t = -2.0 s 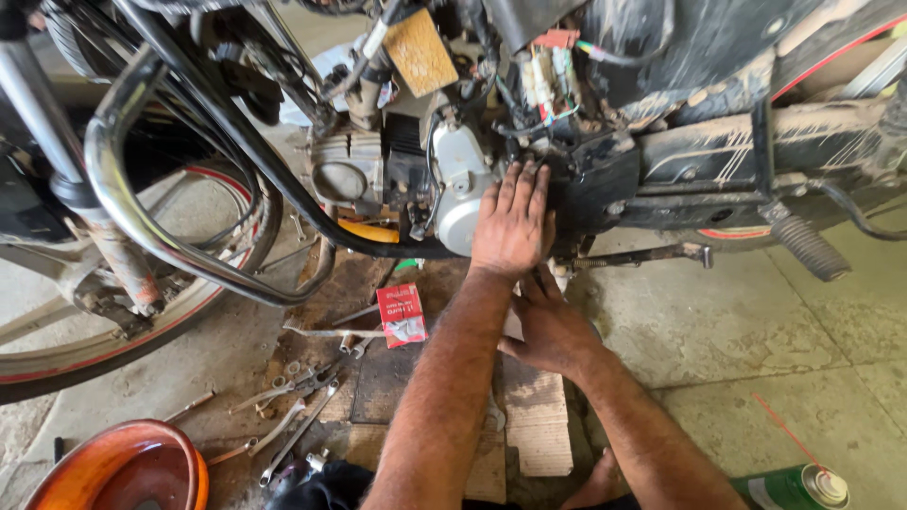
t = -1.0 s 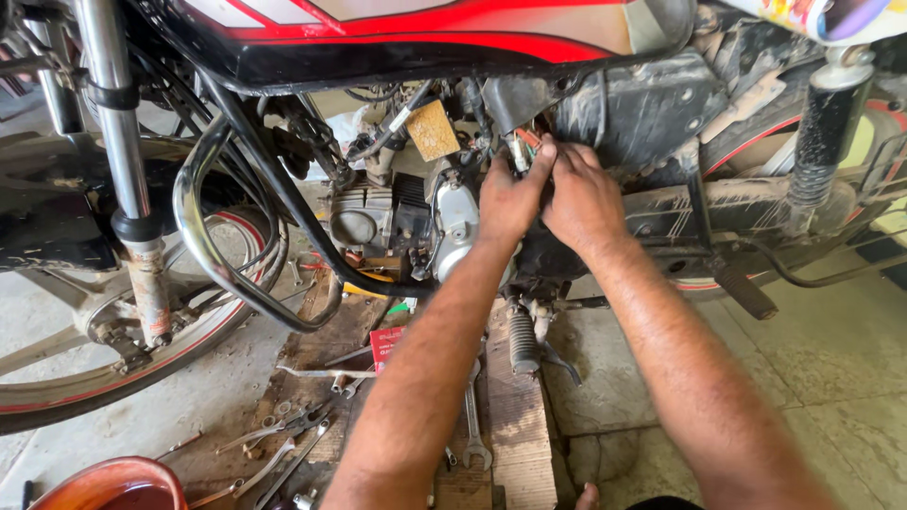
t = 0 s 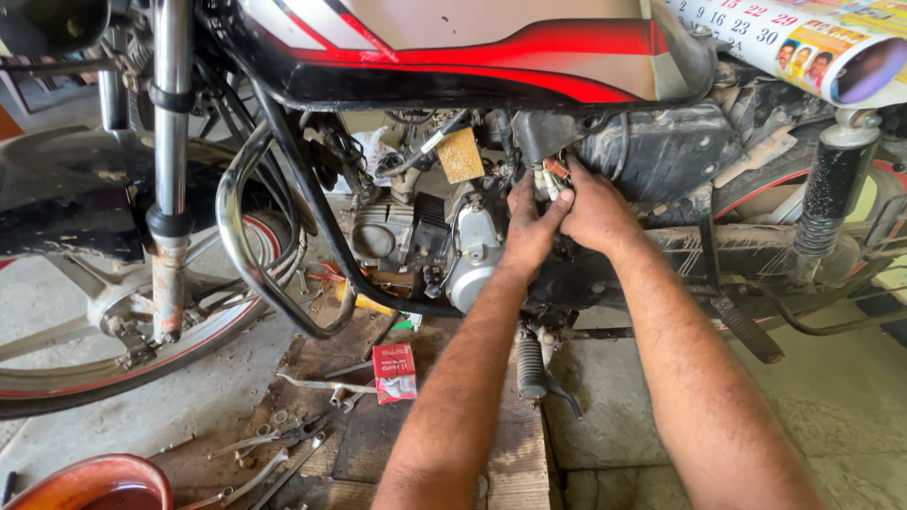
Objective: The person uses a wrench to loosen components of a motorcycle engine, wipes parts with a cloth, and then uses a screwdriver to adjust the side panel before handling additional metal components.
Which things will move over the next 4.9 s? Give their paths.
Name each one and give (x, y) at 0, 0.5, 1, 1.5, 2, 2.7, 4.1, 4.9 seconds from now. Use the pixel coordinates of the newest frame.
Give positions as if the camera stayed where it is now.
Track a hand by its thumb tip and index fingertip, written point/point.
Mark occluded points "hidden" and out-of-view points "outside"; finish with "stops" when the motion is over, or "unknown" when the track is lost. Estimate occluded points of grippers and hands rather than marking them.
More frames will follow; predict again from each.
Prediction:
grey rubber wiring boot: (543, 133) (543, 133) (560, 133) (553, 135) (558, 146) (553, 142) (530, 136) (536, 145)
bundle of wire connectors: (551, 177) (556, 178) (559, 181) (559, 185) (567, 198) (570, 186) (540, 183) (547, 186)
left hand: (567, 193)/(534, 170) (549, 187)/(531, 175) (561, 122)/(536, 145) (539, 171)/(525, 155) (553, 193)/(545, 179) (527, 187)/(538, 164) (518, 182)/(507, 160) (518, 173)/(502, 157)
right hand: (567, 214)/(571, 150) (551, 195)/(579, 158) (538, 199)/(574, 169) (543, 203)/(575, 171) (556, 199)/(582, 180) (561, 189)/(600, 139) (555, 166)/(558, 137) (559, 169)/(582, 166)

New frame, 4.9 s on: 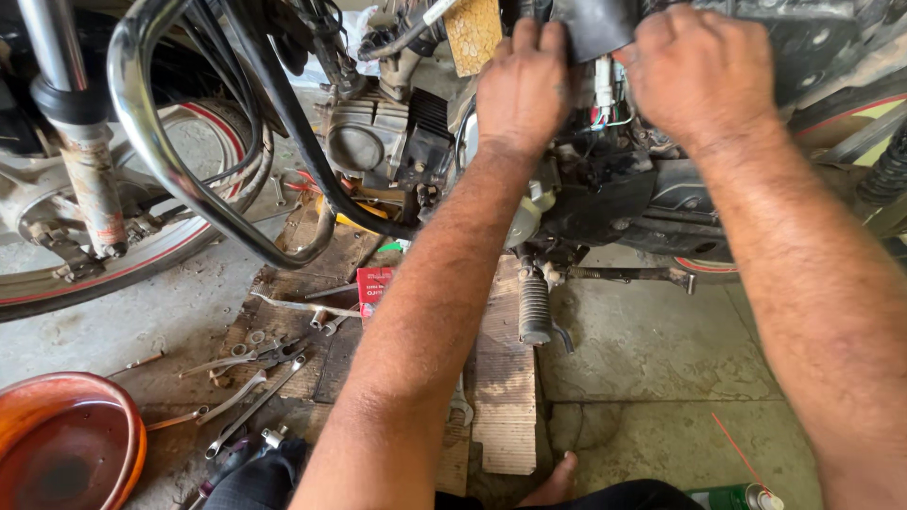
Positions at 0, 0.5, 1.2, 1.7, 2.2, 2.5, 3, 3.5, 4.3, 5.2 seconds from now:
grey rubber wiring boot: (597, 23) (613, 81) (614, 88) (626, 65) (623, 60) (616, 59) (618, 54) (605, 51) (613, 64) (607, 54)
thin black hose: hidden hidden (729, 84) (726, 83) (698, 41) (668, 31) (653, 37) hidden hidden hidden
left hand: (566, 66)/(546, 41) (580, 130)/(578, 117) (578, 150)/(578, 131) (613, 126)/(574, 88) (656, 92)/(588, 35) (643, 86)/(585, 36) (658, 69)/(585, 34) (643, 72)/(569, 34) (656, 85)/(586, 52) (580, 104)/(556, 66)
right hand: (628, 60)/(664, 56) (663, 122)/(682, 121) (701, 120)/(710, 100) (673, 126)/(727, 63) (672, 80)/(699, 41) (658, 81)/(675, 30) (642, 97)/(652, 65) (636, 79)/(628, 81) (686, 99)/(688, 70) (608, 94)/(646, 42)

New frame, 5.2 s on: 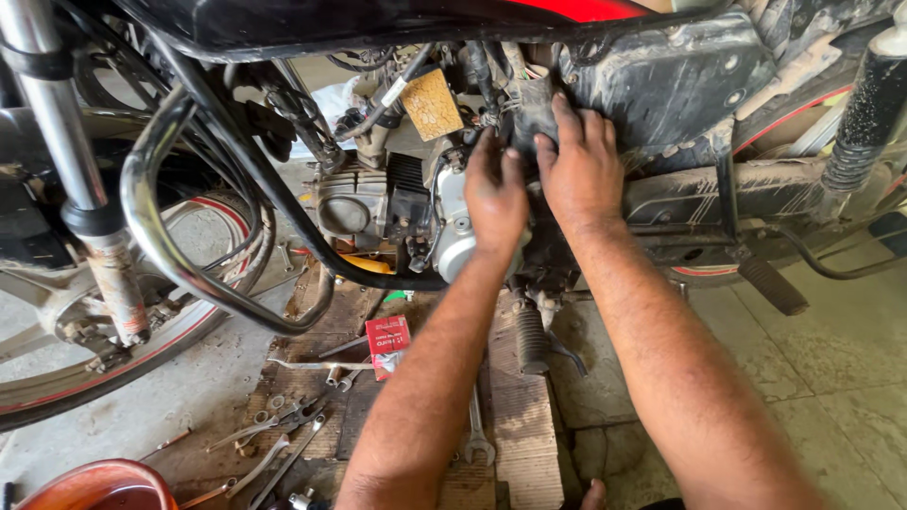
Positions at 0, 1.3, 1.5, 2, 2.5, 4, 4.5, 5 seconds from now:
grey rubber wiring boot: (533, 111) (529, 107) (533, 102) (535, 107) (536, 104) (543, 130) stops
left hand: (517, 153)/(493, 124) (535, 103)/(518, 97) (555, 96)/(516, 111) (546, 106)/(521, 116) (566, 105)/(528, 121) (513, 265)/(496, 215) (515, 263)/(492, 225) (483, 294)/(476, 234)
right hand: (539, 143)/(560, 99) (537, 151)/(558, 104) (543, 148)/(566, 103) (554, 146)/(569, 95) (556, 152)/(574, 102) (553, 367)/(558, 362) (547, 355)/(547, 347) (544, 346)/(548, 340)

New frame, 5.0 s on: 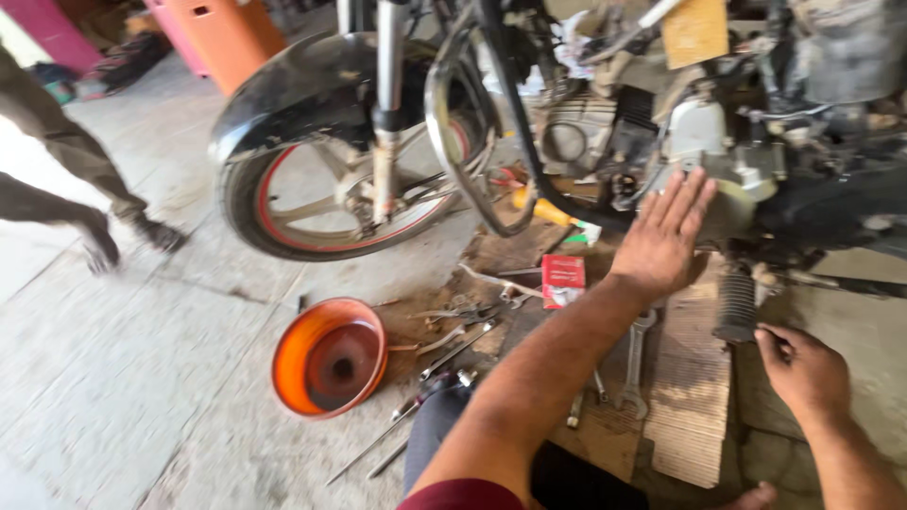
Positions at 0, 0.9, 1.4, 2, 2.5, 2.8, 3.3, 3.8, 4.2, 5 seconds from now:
blue T-handle socket wrench: hidden hidden hidden outside outside (905, 364) outside outside outside outside
left hand: (695, 253)/(706, 185) (1, 170)/outside (360, 287)/(340, 276) (826, 297)/(877, 292) outside outside (901, 370)/outside outside outside outside
right hand: (756, 335)/(763, 331) (755, 343)/(758, 341) (775, 363)/(780, 353) outside outside (887, 429)/outside outside/(860, 400) outside outside/(895, 474) outside

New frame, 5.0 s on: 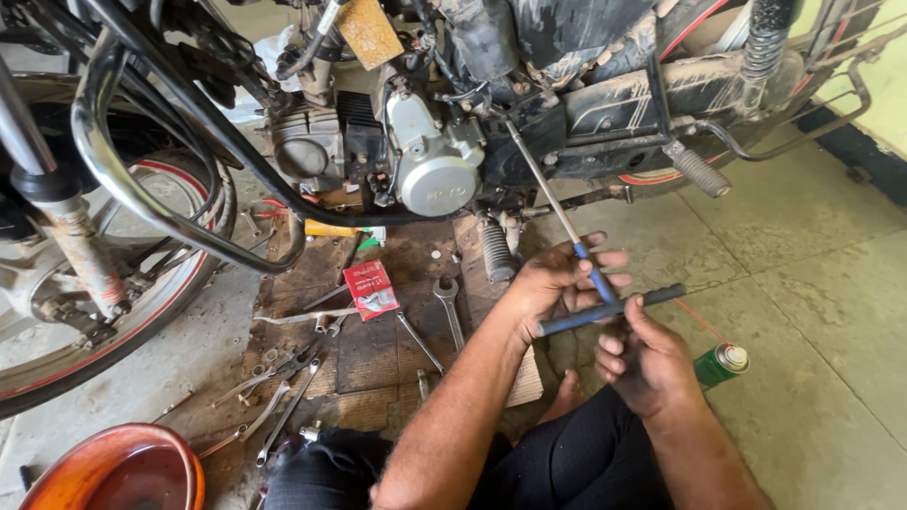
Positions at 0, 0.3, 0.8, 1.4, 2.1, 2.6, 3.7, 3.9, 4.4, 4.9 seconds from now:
blue T-handle socket wrench: (578, 245) (578, 249) (563, 242) (554, 246) (570, 244) (574, 246) (487, 355) (423, 352) (391, 352) (389, 352)
left hand: (586, 263)/(602, 240) (587, 262)/(598, 243) (569, 276)/(554, 227) (634, 233)/(650, 231) (704, 228)/(697, 223) (715, 230)/(705, 226) (378, 317)/(369, 303) (354, 337)/(346, 331) (334, 371)/(329, 375) (341, 365)/(329, 364)
right hand: (642, 300)/(608, 322) (608, 322)/(626, 288) (576, 295)/(585, 257) (571, 291)/(571, 277) (580, 308)/(581, 294) (584, 308)/(586, 294) (527, 396)/(533, 388) (464, 383)/(479, 376) (459, 387)/(454, 372) (459, 396)/(459, 369)

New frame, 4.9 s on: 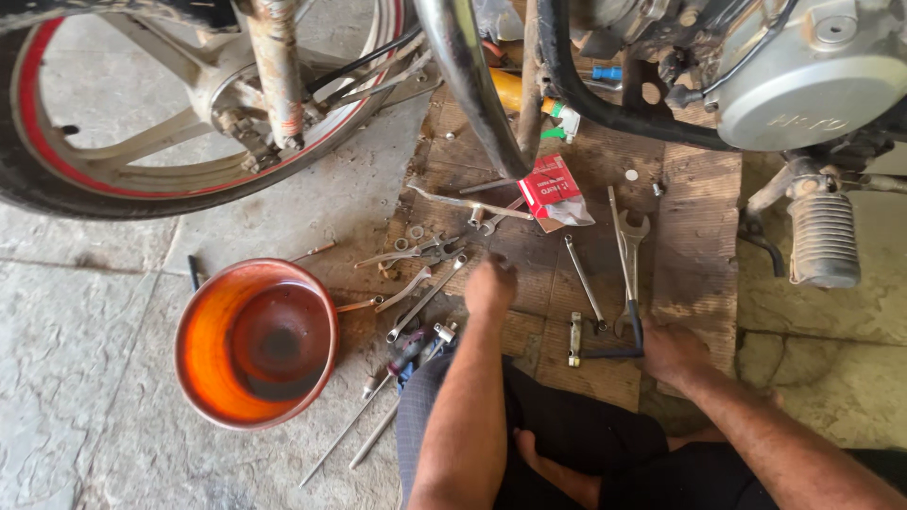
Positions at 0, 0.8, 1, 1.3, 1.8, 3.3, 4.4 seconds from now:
blue T-handle socket wrench: (632, 302) (732, 331) stops
metal gear shift lever: (478, 207) (493, 209) (535, 248) (634, 312) (659, 320) (618, 299) (616, 296)
left hand: (515, 267)/(499, 259) (486, 219)/(483, 212) (526, 254)/(544, 253) (633, 322)/(656, 323) (644, 343)/(635, 317) (620, 317)/(617, 303) (619, 318)/(616, 304)
right hand: (641, 354)/(649, 322) (651, 316)/(658, 303) (659, 297)/(657, 283) (730, 296)/(702, 259) (680, 300)/(672, 292) (647, 321)/(642, 311) (652, 320)/(642, 312)

